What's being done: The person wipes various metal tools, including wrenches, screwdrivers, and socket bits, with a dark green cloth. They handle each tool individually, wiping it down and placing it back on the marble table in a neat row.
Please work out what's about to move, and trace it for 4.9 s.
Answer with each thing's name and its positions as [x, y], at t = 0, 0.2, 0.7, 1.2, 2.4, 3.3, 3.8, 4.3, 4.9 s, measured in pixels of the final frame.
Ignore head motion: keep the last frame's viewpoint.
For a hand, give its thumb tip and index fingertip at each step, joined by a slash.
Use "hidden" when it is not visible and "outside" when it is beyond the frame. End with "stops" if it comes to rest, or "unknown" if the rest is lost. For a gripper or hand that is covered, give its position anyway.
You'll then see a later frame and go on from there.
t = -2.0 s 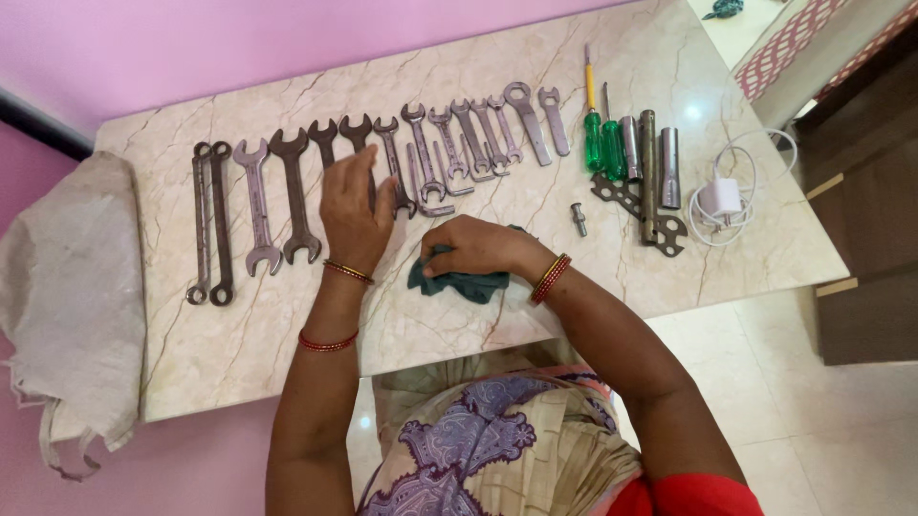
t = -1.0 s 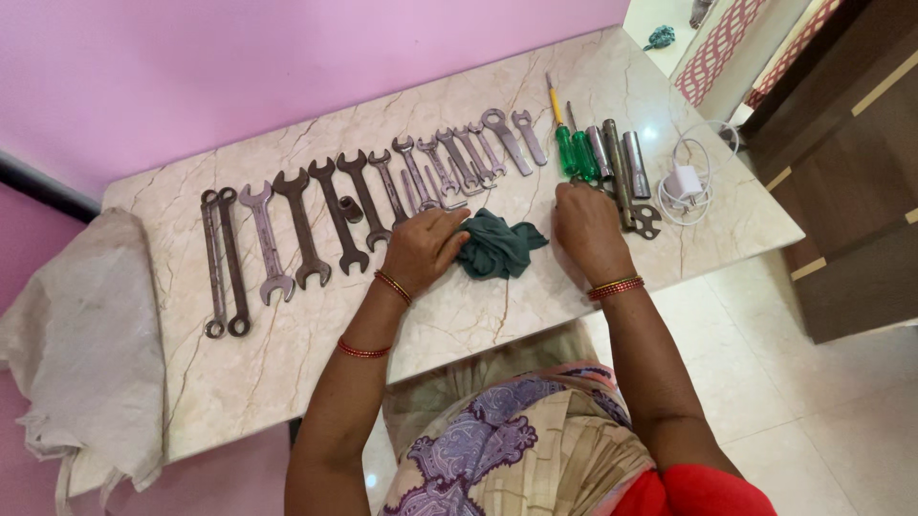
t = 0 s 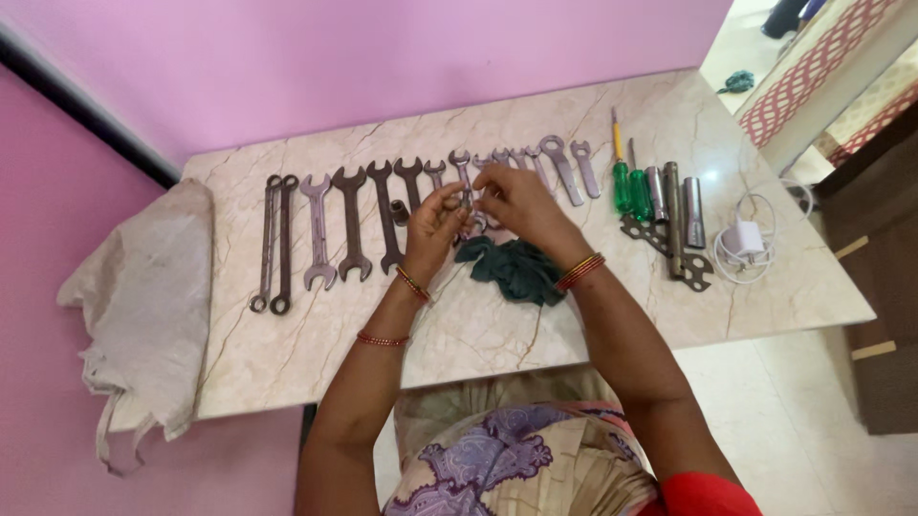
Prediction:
dark green cloth: [514, 269] [514, 269] [514, 270] [507, 246] [491, 244] [494, 247] stops
small metal bolt: [462, 199] [432, 185] [438, 189] [464, 204] [456, 204] [464, 215] [396, 188] [378, 184] hidden
left hand: [461, 210]/[460, 184] [438, 199]/[430, 177] [444, 202]/[434, 185] [466, 214]/[464, 191] [454, 206]/[456, 201] [459, 207]/[460, 203] [384, 180]/[383, 172] [384, 185]/[382, 174] [383, 191]/[381, 181]
right hand: [480, 201]/[477, 189] [489, 236]/[491, 219] [491, 245]/[494, 235] [483, 220]/[480, 205] [477, 210]/[487, 208] [476, 216]/[479, 210] [482, 231]/[490, 221] [487, 235]/[490, 224] [488, 237]/[491, 225]

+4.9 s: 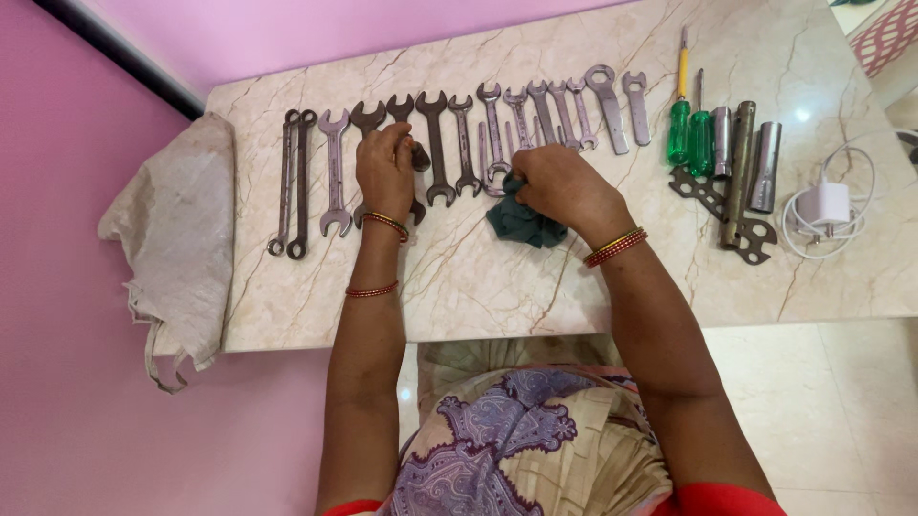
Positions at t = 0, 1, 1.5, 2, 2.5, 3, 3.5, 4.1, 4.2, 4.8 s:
dark green cloth: [522, 218] [523, 221] [527, 216] [525, 218] [566, 224] [625, 243] [610, 243] stops
long screwdriver with yellow shaft and green handle: [680, 99] [680, 99] [680, 99] [680, 99] [680, 99] [680, 99] [688, 96] [668, 92] [626, 90] [507, 124]
left hand: [407, 140]/[405, 129] [420, 148]/[413, 133] [550, 514]/[537, 500] outside [574, 217]/[569, 179] [616, 250]/[599, 226] [597, 205]/[594, 206] [587, 188]/[593, 185] [569, 168]/[583, 159] [516, 137]/[531, 136]
right hand: [519, 198]/[524, 184] [531, 186]/[529, 184] [532, 184]/[533, 177] [531, 176]/[528, 175] [566, 192]/[568, 189] [689, 176]/[700, 167] [665, 130]/[670, 126] [655, 127]/[678, 101] [620, 139]/[636, 103] [641, 82]/[635, 63]

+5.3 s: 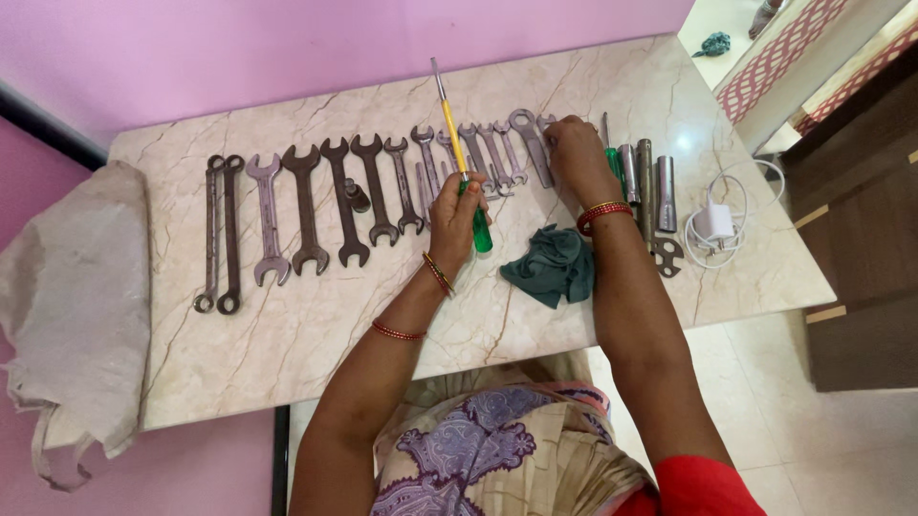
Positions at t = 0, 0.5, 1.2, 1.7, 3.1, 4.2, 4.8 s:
dark green cloth: [551, 267] [551, 267] [551, 267] [537, 234] [602, 93] [538, 118] [557, 108]
long screwdriver with yellow shaft and green handle: [462, 166] [465, 169] [453, 159] [467, 159] [523, 187] [511, 188] [513, 169]
left hand: [475, 184]/[484, 183] [478, 185]/[484, 182] [471, 181]/[471, 165] [468, 182]/[472, 162] [517, 217]/[505, 194] [501, 208]/[512, 188] [498, 205]/[513, 191]
right hand: [556, 140]/[546, 137] [554, 146]/[546, 139] [539, 162]/[538, 132] [568, 221]/[571, 214] [661, 68]/[638, 49] [551, 92]/[549, 89] [602, 78]/[574, 68]

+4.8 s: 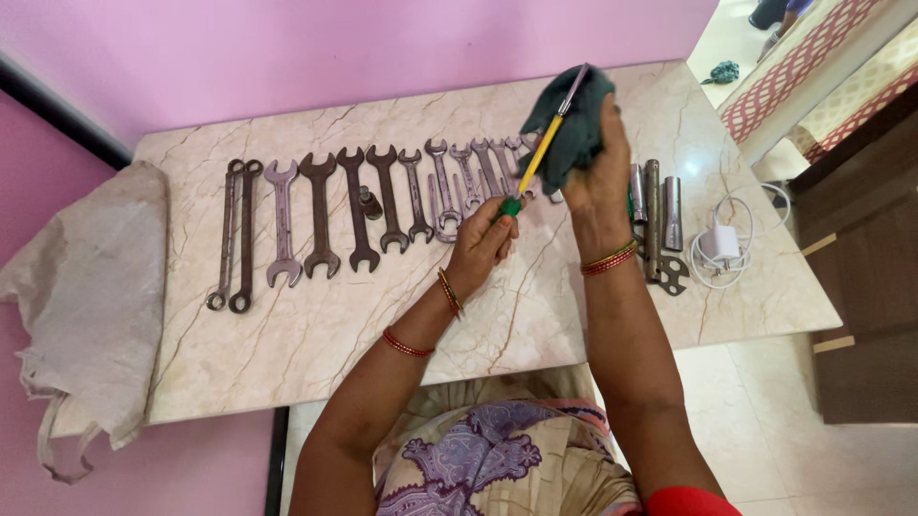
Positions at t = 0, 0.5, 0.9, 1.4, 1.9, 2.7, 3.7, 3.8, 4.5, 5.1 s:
dark green cloth: [569, 126] [509, 155] [539, 138] [542, 136] [479, 167] [447, 187] [440, 233] [436, 228] [437, 228] [456, 257]
long screwdriver with yellow shaft and green handle: [525, 183] [505, 179] [528, 162] [529, 157] [481, 125] [404, 164] [397, 173] [396, 169] [394, 165] [356, 171]
left hand: [508, 218]/[523, 204] [487, 207]/[510, 238] [509, 213]/[509, 198] [510, 216]/[515, 197] [476, 198]/[466, 171] [416, 164]/[426, 157] [382, 158]/[389, 134] [383, 158]/[400, 143] [394, 162]/[407, 145] [349, 168]/[360, 153]
right hand: [615, 99]/[588, 88] [508, 148]/[504, 131] [535, 128]/[544, 111] [546, 118]/[547, 110] [465, 181]/[466, 154] [449, 208]/[455, 182] [428, 235]/[424, 218] [427, 231]/[427, 215] [425, 217]/[421, 212] [452, 268]/[448, 247]

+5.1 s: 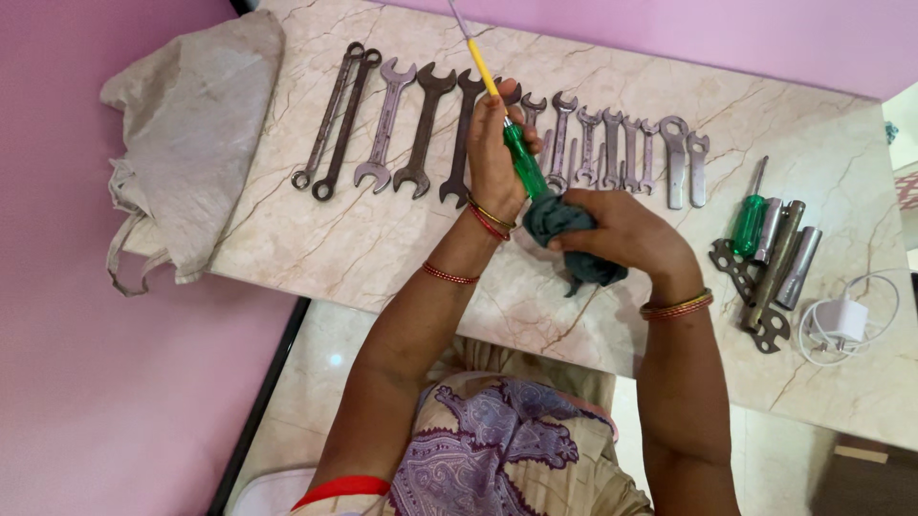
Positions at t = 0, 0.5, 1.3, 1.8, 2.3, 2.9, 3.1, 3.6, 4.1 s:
dark green cloth: [571, 239] [588, 257] [573, 253] stops
long screwdriver with yellow shaft and green handle: [499, 106] [600, 129] [796, 132] [770, 153] stops
short screwdriver with green handle: [750, 211] [750, 211] [750, 211] [750, 211] [750, 211] [750, 211] [750, 211] [750, 211] [770, 214]
left hand: [495, 100]/[511, 88] [565, 131]/[578, 113] [667, 278]/[680, 245] [666, 324]/[687, 299] [663, 323]/[682, 298] stops
right hand: [560, 248]/[562, 224] [576, 196]/[589, 178] [715, 171]/[733, 153] [736, 181]/[749, 178] [742, 168]/[762, 161] [738, 188]/[750, 174] [738, 189]/[747, 174] [814, 203]/[834, 195] [770, 209]/[789, 207]

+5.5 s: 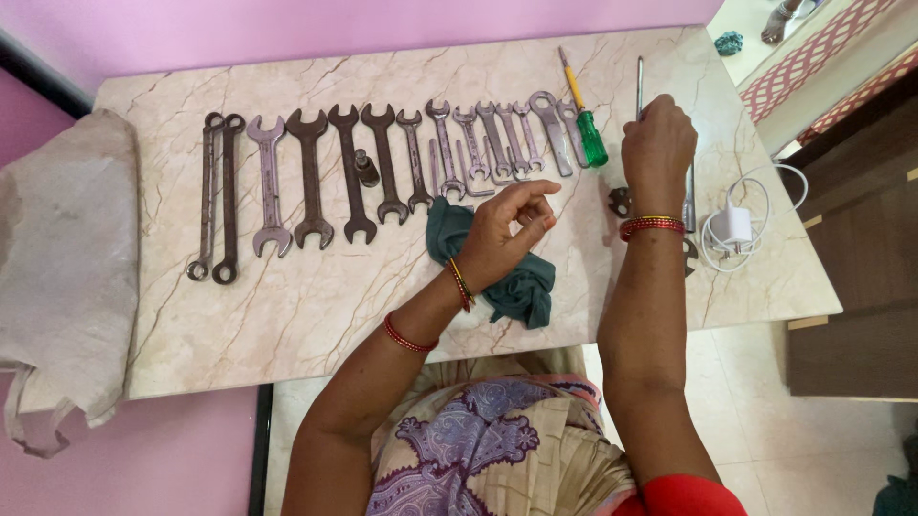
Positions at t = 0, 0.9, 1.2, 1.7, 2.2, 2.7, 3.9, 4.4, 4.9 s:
dark green cloth: [499, 272] [499, 272] [499, 272] [477, 277] [472, 256] [470, 247] [467, 244] [471, 243] [479, 248]
short screwdriver with green handle: [638, 123] [470, 169] [378, 141] [382, 142] [426, 144] [420, 145] [423, 136] [389, 133] [419, 143]
left hand: [551, 219]/[556, 189] [443, 138]/[454, 138] [337, 127]/[347, 121] [349, 130]/[358, 121] [418, 143]/[422, 141] [402, 132]/[409, 130] [427, 133]/[429, 115] [366, 118]/[372, 114] [420, 137]/[415, 135]
right hand: [635, 122]/[647, 119] [475, 167]/[468, 158] [468, 209]/[475, 199] [477, 235]/[471, 229] [444, 180]/[439, 153] [440, 173]/[439, 165] [447, 169]/[435, 154] [466, 167]/[466, 171] [447, 172]/[447, 163]

